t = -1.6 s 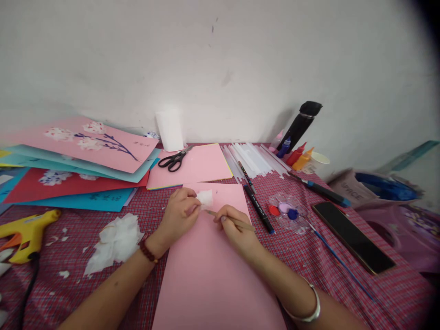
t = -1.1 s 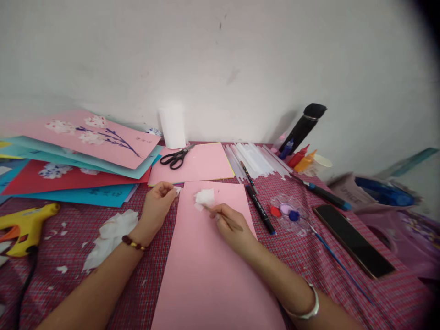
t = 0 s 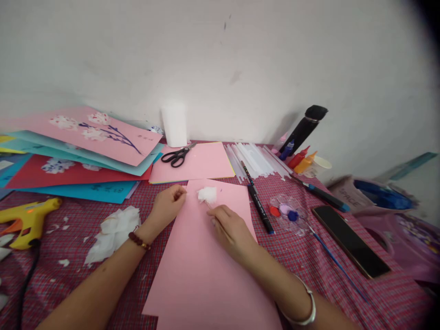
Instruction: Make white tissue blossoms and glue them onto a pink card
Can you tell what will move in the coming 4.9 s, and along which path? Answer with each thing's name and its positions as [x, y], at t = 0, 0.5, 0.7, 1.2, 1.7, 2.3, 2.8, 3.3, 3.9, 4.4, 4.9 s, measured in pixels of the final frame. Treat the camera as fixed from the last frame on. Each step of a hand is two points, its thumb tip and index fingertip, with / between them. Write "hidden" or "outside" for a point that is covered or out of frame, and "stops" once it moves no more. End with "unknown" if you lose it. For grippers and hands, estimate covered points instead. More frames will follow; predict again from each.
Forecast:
wooden craft stick: [216, 218] [220, 214] [221, 213] [230, 201] [234, 204] [238, 198] [235, 198] [236, 198] [241, 203] [231, 205] [215, 209]
white tissue petal: [185, 191] [186, 194] [187, 196] [188, 200] [186, 201] [183, 202] [207, 205] [213, 216] [210, 203] hidden hidden
left hand: [184, 197]/[186, 197] [185, 198]/[186, 200] [186, 198]/[187, 200] [185, 200]/[189, 202] [182, 201]/[186, 201] [182, 202]/[183, 205] [208, 207]/[205, 198] [212, 215]/[211, 217] [206, 205]/[206, 205] [202, 196]/[201, 200] [199, 197]/[198, 199]
right hand: [216, 221]/[207, 216] [218, 216]/[209, 211] [219, 213]/[212, 209] [230, 207]/[223, 204] [233, 205]/[227, 208] [228, 194]/[224, 199] [229, 194]/[227, 199] [227, 195]/[225, 200] [234, 200]/[232, 205] [228, 204]/[223, 208] [219, 215]/[212, 218]

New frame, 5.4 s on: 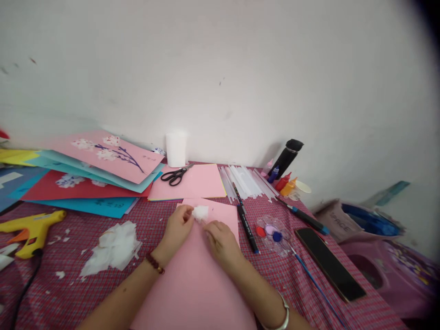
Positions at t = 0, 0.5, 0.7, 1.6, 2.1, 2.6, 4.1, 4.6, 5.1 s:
wooden craft stick: [206, 225] [229, 223] [229, 222] [229, 217] [229, 216] [233, 215] [226, 213] stops
white tissue petal: hidden hidden [202, 223] [182, 213] [185, 214] [186, 210] [199, 217] hidden hidden
left hand: [190, 217]/[195, 212] [190, 222]/[197, 220] [201, 226]/[202, 219] [183, 214]/[180, 216] [185, 216]/[185, 213] [185, 211]/[184, 213] [196, 221]/[195, 221] [197, 220]/[196, 222] [198, 225]/[199, 228]
right hand: [210, 233]/[203, 234] [222, 219]/[218, 224] [224, 219]/[221, 224] [223, 214]/[220, 218] [223, 213]/[220, 216] [227, 212]/[224, 215] [218, 211]/[217, 215] stops

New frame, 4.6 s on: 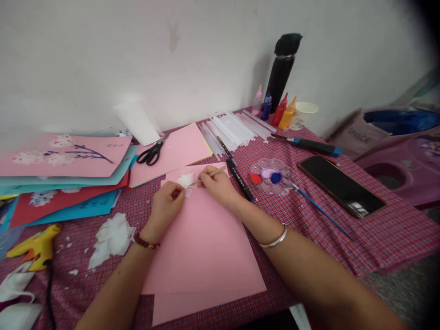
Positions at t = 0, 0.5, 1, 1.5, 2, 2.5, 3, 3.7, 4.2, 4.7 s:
wooden craft stick: [210, 176] [210, 175] [209, 174] [197, 184] [197, 184] [197, 184] [214, 179] [206, 188] [202, 193] [203, 193]
left hand: [182, 192]/[183, 193] [183, 197]/[185, 199] [187, 187]/[187, 191] [186, 186]/[186, 190] [174, 179]/[180, 176] [182, 183]/[186, 183] [173, 177]/[179, 177] [182, 187]/[182, 176] [184, 181]/[184, 180] [182, 180]/[184, 181]
right hand: [202, 176]/[200, 180] [203, 175]/[200, 179] [205, 172]/[202, 176] [203, 179]/[201, 185] [202, 181]/[198, 187] [199, 183]/[195, 187] [206, 178]/[204, 183] [197, 189]/[197, 193] [197, 196]/[192, 196] [200, 195]/[194, 196]

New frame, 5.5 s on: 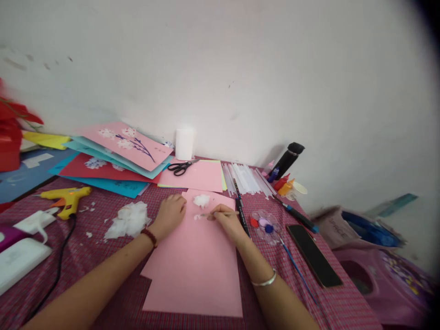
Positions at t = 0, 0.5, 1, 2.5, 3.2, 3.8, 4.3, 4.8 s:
wooden craft stick: [217, 214] [227, 226] [225, 231] [220, 232] [224, 224] stops
yellow hot glue gun: [68, 199] [68, 199] [68, 199] [68, 199] [63, 199] [128, 218] [186, 235] [236, 229]
pink card with a white tissue blossom: [195, 240] [201, 251] [203, 254] [203, 246] stops
left hand: [182, 206]/[185, 205] [183, 240]/[189, 231] [188, 250]/[192, 240] [192, 208]/[194, 211] [105, 211]/[97, 214] unknown
right hand: [215, 214]/[212, 215] [222, 226]/[219, 226] [217, 229]/[214, 229] [216, 225]/[211, 222] [226, 232]/[220, 229] [228, 241]/[219, 237] [175, 263]/[167, 247] [234, 240]/[231, 234]

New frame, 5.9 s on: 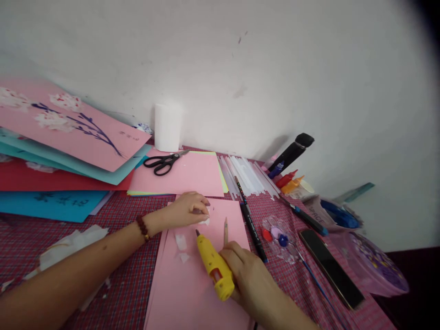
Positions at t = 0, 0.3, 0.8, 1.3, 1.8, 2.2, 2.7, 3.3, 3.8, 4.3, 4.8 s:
yellow hot glue gun: [214, 265] [214, 259] [211, 256] [214, 257] [211, 256] [216, 257] [225, 247] [218, 254] [249, 234] [261, 297] hidden
left hand: [207, 217]/[207, 219] [208, 215]/[207, 219] [207, 215]/[206, 219] [208, 214]/[206, 219] [207, 214]/[206, 218] [208, 214]/[206, 219] [207, 213]/[205, 218] [208, 214]/[207, 219] [209, 207]/[208, 215] outside unknown
right hand: [219, 275]/[216, 265] [219, 269]/[215, 259] [219, 264]/[216, 258] [224, 267]/[220, 260] [221, 267]/[219, 259] [226, 264]/[221, 259] [230, 257]/[231, 255] [225, 264]/[225, 258] [249, 245]/[241, 246] [244, 316]/[225, 270] outside

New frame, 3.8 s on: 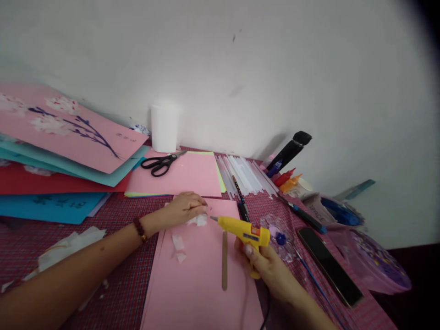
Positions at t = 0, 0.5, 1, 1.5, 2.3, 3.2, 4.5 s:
wooden craft stick: [225, 258] [225, 258] [225, 258] [225, 258] [226, 258] [235, 247] [245, 239]
yellow hot glue gun: [245, 234] [251, 292] hidden outside outside stops
white tissue petal: [178, 243] [178, 243] [178, 243] [178, 243] [178, 243] [179, 240] [192, 230]
left hand: [206, 208]/[206, 215] outside unknown
right hand: [246, 244]/[238, 246] [236, 314]/[220, 270] outside [224, 311]/[210, 307] [233, 255]/[226, 255] [241, 252]/[237, 253] [252, 229]/[235, 238]

